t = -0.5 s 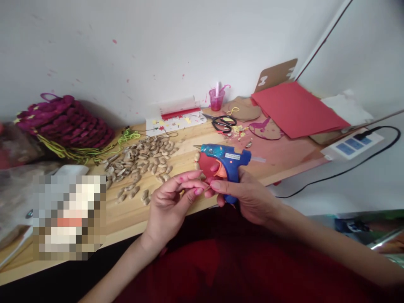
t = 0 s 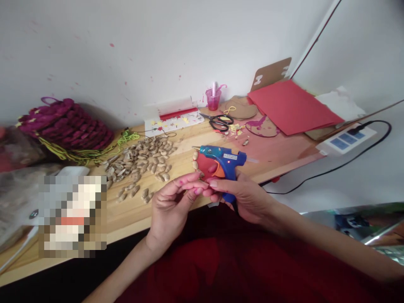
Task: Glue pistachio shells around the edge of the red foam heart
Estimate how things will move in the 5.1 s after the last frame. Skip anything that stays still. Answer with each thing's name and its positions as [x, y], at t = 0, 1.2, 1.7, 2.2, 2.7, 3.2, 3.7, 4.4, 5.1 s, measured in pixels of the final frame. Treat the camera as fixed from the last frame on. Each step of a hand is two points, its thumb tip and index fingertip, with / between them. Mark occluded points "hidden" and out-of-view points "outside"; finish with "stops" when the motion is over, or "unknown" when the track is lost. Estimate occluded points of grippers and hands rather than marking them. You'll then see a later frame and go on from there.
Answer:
blue hot glue gun: [224, 162] [231, 167] [247, 178] [235, 186] [233, 187] [234, 186] [234, 186] [234, 186] [241, 180]
left hand: [201, 189]/[200, 176] [208, 201]/[209, 180] [190, 188]/[196, 176] [193, 177]/[197, 174] [198, 170]/[202, 172] [199, 170]/[204, 171] [199, 171]/[203, 171] stops
right hand: [208, 181]/[205, 180] [216, 191]/[216, 184] [228, 194]/[229, 188] [227, 196]/[230, 202] [227, 197]/[236, 208] [227, 196]/[233, 205] [227, 196]/[232, 206] [227, 197]/[232, 205] [233, 187]/[230, 197]

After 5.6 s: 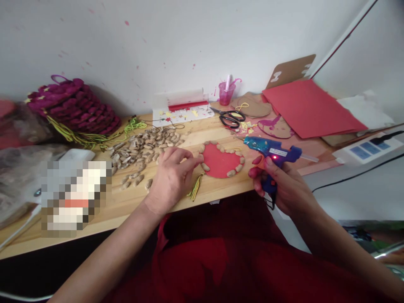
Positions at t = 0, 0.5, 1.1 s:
blue hot glue gun: [273, 155] [266, 141] [271, 149]
left hand: [196, 164]/[203, 161] [195, 175]/[208, 171] [198, 169]/[206, 168]
right hand: [264, 157]/[258, 163] [256, 144]/[253, 149] [261, 155]/[253, 159]

